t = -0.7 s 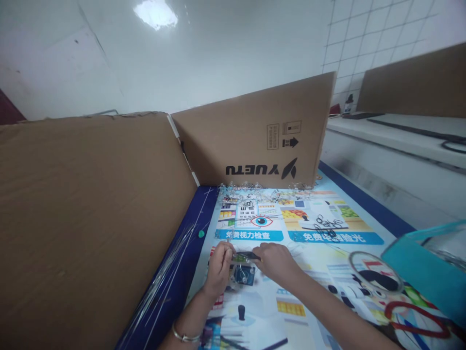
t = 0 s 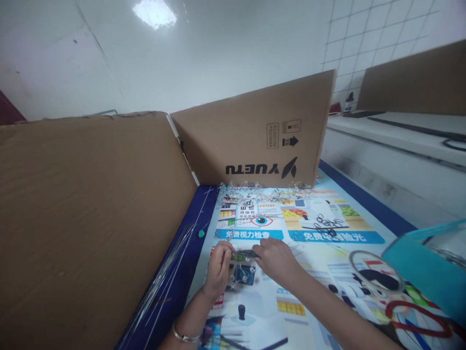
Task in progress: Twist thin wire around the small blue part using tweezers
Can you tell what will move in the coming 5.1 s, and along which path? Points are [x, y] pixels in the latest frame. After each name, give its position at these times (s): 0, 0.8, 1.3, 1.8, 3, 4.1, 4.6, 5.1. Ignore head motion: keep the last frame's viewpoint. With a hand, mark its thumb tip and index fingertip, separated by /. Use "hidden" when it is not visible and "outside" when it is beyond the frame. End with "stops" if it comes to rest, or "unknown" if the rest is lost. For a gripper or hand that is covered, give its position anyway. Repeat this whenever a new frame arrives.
black needle-nose pliers: [250, 253] [250, 254] [250, 254] [250, 253] [251, 252] [263, 247] [260, 249] [265, 249]
thin silver wire ornament: [240, 270] [241, 270] [241, 270] [240, 270] [240, 269] [243, 255] stops
right hand: [257, 258]/[258, 255] [258, 258]/[258, 256] [260, 256]/[259, 256] [256, 258]/[257, 255] [259, 257]/[259, 257] [266, 251]/[270, 246] [270, 252]/[268, 252] [272, 254]/[272, 256]

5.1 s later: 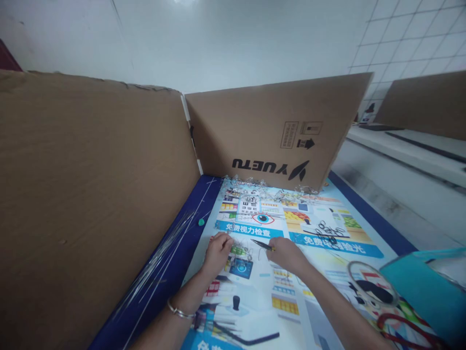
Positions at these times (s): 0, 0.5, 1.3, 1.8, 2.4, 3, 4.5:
black needle-nose pliers: [265, 246] [260, 251] [260, 254] [258, 235] [241, 234] [240, 239] [258, 244]
thin silver wire ornament: [242, 251] [240, 252] [238, 255] [238, 253] [236, 253] [239, 259] [242, 266]
left hand: [231, 240]/[231, 249] [231, 240]/[230, 250] [230, 241]/[229, 250] [231, 241]/[232, 250] [235, 243]/[236, 248] [239, 247]/[235, 254] [239, 246]/[238, 252]
right hand: [271, 252]/[271, 254] [271, 259]/[268, 256] [273, 264]/[270, 259] [263, 242]/[261, 243] [245, 241]/[243, 239] [242, 246]/[237, 241] [251, 246]/[255, 251]

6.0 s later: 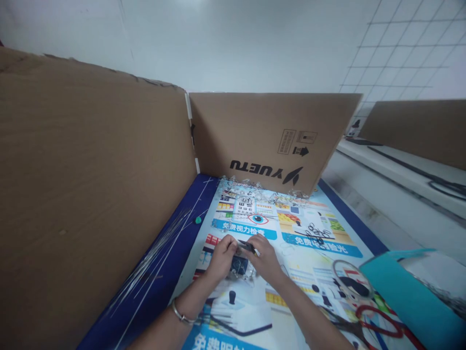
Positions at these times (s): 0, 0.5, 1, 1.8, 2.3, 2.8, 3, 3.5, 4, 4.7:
black needle-nose pliers: [248, 247] [249, 247] [251, 245] [255, 239] [249, 254] stops
thin silver wire ornament: [242, 268] [242, 269] [245, 272] [239, 266] [237, 263] [236, 261] [236, 262] [237, 262] stops
right hand: [244, 247]/[246, 250] [245, 248]/[247, 251] [245, 247]/[248, 250] [251, 243]/[249, 241] [256, 255]/[254, 258] [256, 253]/[254, 256] [256, 253]/[254, 256] [258, 255]/[254, 257] stops

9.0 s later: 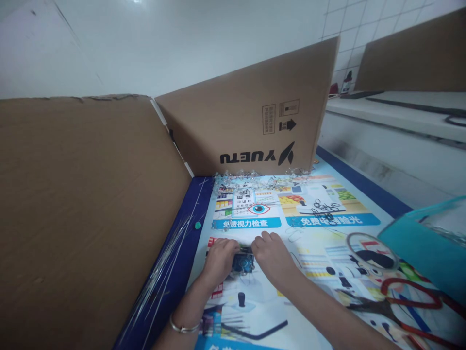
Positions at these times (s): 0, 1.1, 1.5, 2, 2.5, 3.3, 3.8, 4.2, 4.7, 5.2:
right hand: [258, 250]/[257, 251] [262, 250]/[260, 253] [260, 248]/[258, 249] [258, 248]/[257, 252] [258, 249]/[258, 254] [261, 255]/[261, 259] [262, 254]/[261, 259] [263, 256]/[262, 259] [262, 251]/[260, 254] [260, 251]/[258, 253]

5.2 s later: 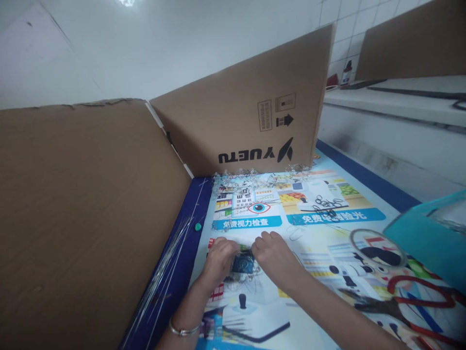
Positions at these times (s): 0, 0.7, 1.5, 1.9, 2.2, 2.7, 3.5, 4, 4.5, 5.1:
black needle-nose pliers: [250, 251] [250, 252] [249, 252] [249, 252] [250, 252] [249, 252] [248, 253] [249, 252] [249, 252] [257, 237]
left hand: [235, 250]/[240, 253] [234, 251]/[242, 254] [234, 250]/[238, 252] [233, 248]/[237, 252] [233, 248]/[237, 253] [234, 247]/[237, 251] [234, 248]/[237, 252] [234, 248]/[237, 253] [234, 248]/[237, 253] [229, 245]/[232, 247]
right hand: [260, 251]/[258, 253] [260, 252]/[259, 256] [261, 253]/[257, 256] [260, 253]/[258, 256] [262, 254]/[258, 257] [260, 255]/[257, 257] [261, 255]/[257, 258] [261, 254]/[258, 257] [262, 254]/[258, 256] [252, 239]/[261, 249]

